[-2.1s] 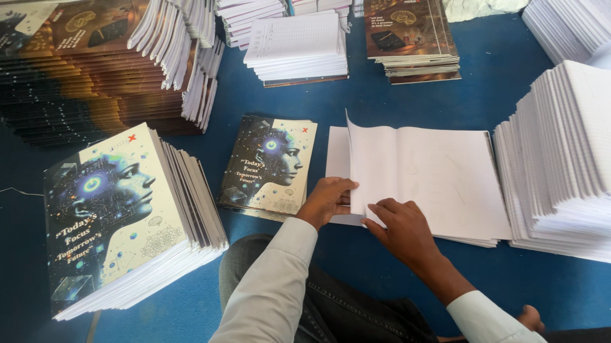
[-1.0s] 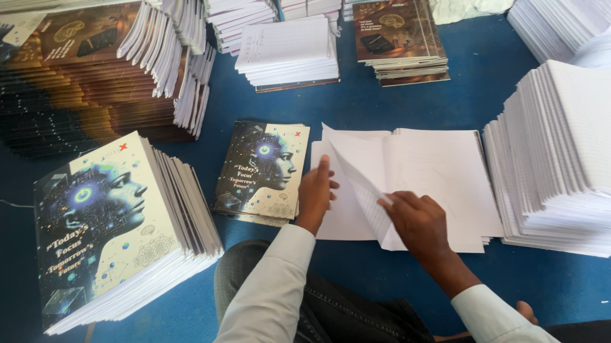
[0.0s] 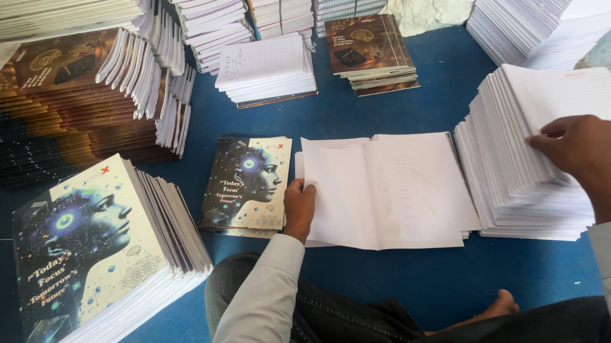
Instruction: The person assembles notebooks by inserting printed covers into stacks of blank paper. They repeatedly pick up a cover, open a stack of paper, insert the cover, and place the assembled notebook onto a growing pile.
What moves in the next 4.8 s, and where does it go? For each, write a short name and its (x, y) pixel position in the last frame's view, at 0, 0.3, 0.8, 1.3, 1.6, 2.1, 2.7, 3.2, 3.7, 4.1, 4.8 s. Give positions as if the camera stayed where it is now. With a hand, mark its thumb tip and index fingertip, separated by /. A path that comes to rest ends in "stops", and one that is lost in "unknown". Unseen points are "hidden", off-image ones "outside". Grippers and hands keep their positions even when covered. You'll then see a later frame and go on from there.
folded white index sheet: (382, 192) (379, 193) (379, 193) (376, 191) (379, 189) (366, 189) (386, 185) (385, 185) (388, 181) stops
bundle of ruled paper: (563, 107) (568, 114) (565, 141) (549, 145) (543, 143) (441, 162) (433, 172) (443, 164) (441, 157) hidden hidden
left hand: (312, 187)/(313, 184) (312, 186)/(314, 183) (309, 184)/(312, 181) (308, 181)/(309, 176) (315, 178)/(312, 176) (336, 175)/(335, 172) (367, 188)/(367, 183) (351, 174)/(349, 171) (340, 167)/(350, 168) stops
right hand: (527, 144)/(548, 137) (526, 159)/(549, 154) (572, 138)/(576, 137) (582, 142)/(587, 140) (586, 138)/(591, 135) (465, 169)/(470, 166) (435, 185)/(436, 180) (427, 186)/(420, 179) (425, 186)/(416, 179) (422, 190)/(415, 181) (421, 192)/(413, 182)

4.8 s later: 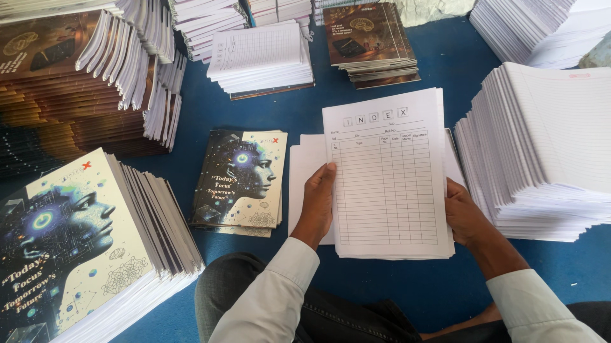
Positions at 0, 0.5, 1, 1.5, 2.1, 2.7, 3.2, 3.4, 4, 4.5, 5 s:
folded white index sheet: (387, 177) (386, 179) (390, 182) (379, 183) (391, 183) (395, 185) (397, 180) (390, 183) (398, 189) (422, 168) hidden
printed robot-face notebook cover: (239, 178) (239, 178) (239, 178) (239, 178) (245, 179) (267, 170) (291, 166) (315, 160) (344, 193) (363, 173) (378, 181)
left hand: (334, 165)/(348, 166) (351, 177)/(355, 172) (346, 173)/(354, 167) (344, 174)/(349, 170) (284, 200)/(266, 189) (285, 182)/(281, 184) (309, 178)/(304, 183) (328, 181)/(322, 178) (334, 195)/(309, 178) (329, 172)/(313, 161) (323, 166)/(326, 153)
right hand: (422, 192)/(413, 181) (420, 191)/(410, 182) (433, 168)/(416, 162) (408, 201)/(405, 187) (418, 198)/(414, 186) (422, 197)/(420, 186) (423, 193)/(420, 181) (413, 196)/(411, 184) (402, 205)/(399, 194) (416, 194)/(408, 183) (414, 199)/(403, 184)

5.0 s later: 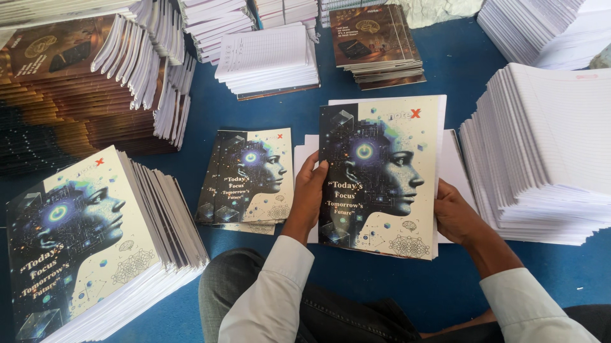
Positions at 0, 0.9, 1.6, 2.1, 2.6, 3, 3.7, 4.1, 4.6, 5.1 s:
printed robot-face notebook cover: (379, 177) (380, 179) (380, 178) (373, 171) (369, 164) (329, 155) (67, 218) (73, 240) (68, 242) (68, 242)
left hand: (326, 163)/(329, 151) (327, 162)/(331, 150) (334, 164)/(340, 166) (325, 164)/(333, 164) (328, 169)/(328, 164) (296, 173)/(291, 157) (37, 243)/(38, 227) (39, 258)/(37, 249) (57, 232)/(11, 222) (273, 172)/(275, 164)
right hand: (417, 197)/(406, 182) (415, 199)/(404, 189) (411, 202)/(403, 194) (421, 174)/(410, 177) (412, 184)/(410, 161) (414, 177)/(410, 164) (403, 199)/(403, 201) (404, 199)/(402, 201) (373, 239)/(373, 205) (372, 239)/(374, 214)

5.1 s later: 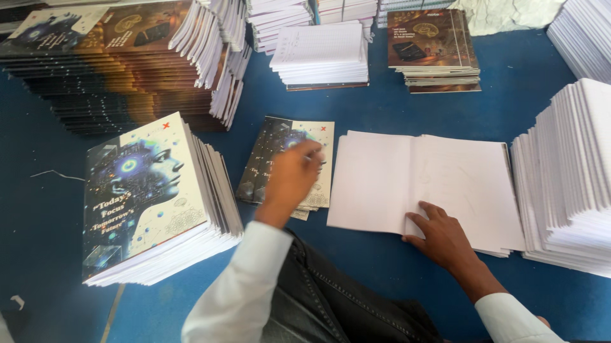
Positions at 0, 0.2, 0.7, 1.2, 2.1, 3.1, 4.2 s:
bundle of ruled paper: (600, 138) (600, 138) (600, 138) (600, 138) (600, 138) (600, 138) outside
left hand: (318, 157)/(320, 150) (335, 177)/(343, 165) (327, 191)/(327, 190) (335, 192)/(333, 193) (356, 186)/(350, 193) (348, 160)/(343, 176) (352, 178)/(354, 183)
right hand: (404, 239)/(410, 215) (407, 236)/(413, 213) (407, 233)/(413, 206) (364, 230)/(366, 208) (357, 216)/(363, 202) (356, 209)/(374, 215) (584, 158)/outside

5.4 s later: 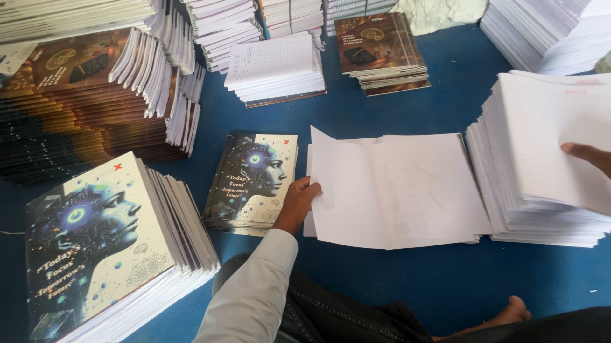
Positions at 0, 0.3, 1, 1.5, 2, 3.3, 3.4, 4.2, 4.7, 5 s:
folded white index sheet: (391, 191) (391, 190) (379, 191) (364, 183) (381, 187) (398, 177) (398, 177) (397, 178) (395, 177) (400, 180)
bundle of ruled paper: (563, 141) (556, 144) (489, 140) (417, 177) (425, 178) hidden hidden hidden hidden hidden
left hand: (320, 188)/(325, 191) (319, 187)/(324, 190) (318, 182)/(325, 180) (330, 165)/(348, 172) (359, 191)/(341, 182) (349, 174)/(359, 175) (348, 174)/(359, 175) (349, 173)/(358, 174) (363, 178)/(367, 173) (367, 176)/(374, 172)
right hand: (559, 140)/(569, 145) (566, 142)/(575, 143) (521, 155)/(528, 145) (440, 188)/(445, 172) (430, 196)/(437, 181) (429, 194)/(425, 176) (429, 193)/(425, 175) (429, 196)/(423, 179) (429, 191)/(423, 178) (451, 170)/(428, 174)

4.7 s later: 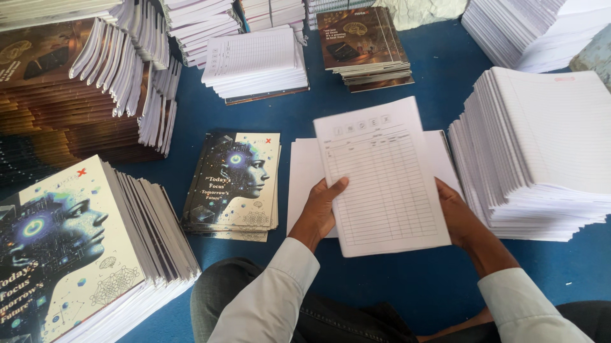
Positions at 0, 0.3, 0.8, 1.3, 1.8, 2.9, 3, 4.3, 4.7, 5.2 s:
folded white index sheet: (382, 178) (387, 182) (380, 180) (384, 180) (382, 185) (396, 182) (395, 182) hidden hidden hidden
printed robot-face notebook cover: (232, 179) (232, 179) (232, 179) (232, 179) (232, 178) (337, 173) (335, 174) (370, 171) (373, 177) (373, 177)
left hand: (349, 180)/(353, 174) (353, 178)/(360, 174) (346, 177)/(351, 174) (304, 176)/(289, 173) (272, 197)/(263, 193) (370, 195)/(355, 186) (350, 188)/(341, 180) (317, 167)/(320, 152) stops
right hand: (416, 193)/(410, 179) (438, 172)/(414, 175) (422, 186)/(408, 182) (410, 197)/(410, 183) (408, 201)/(407, 187) (398, 199)/(398, 185) (397, 199)/(397, 185) (408, 196)/(401, 175) stops

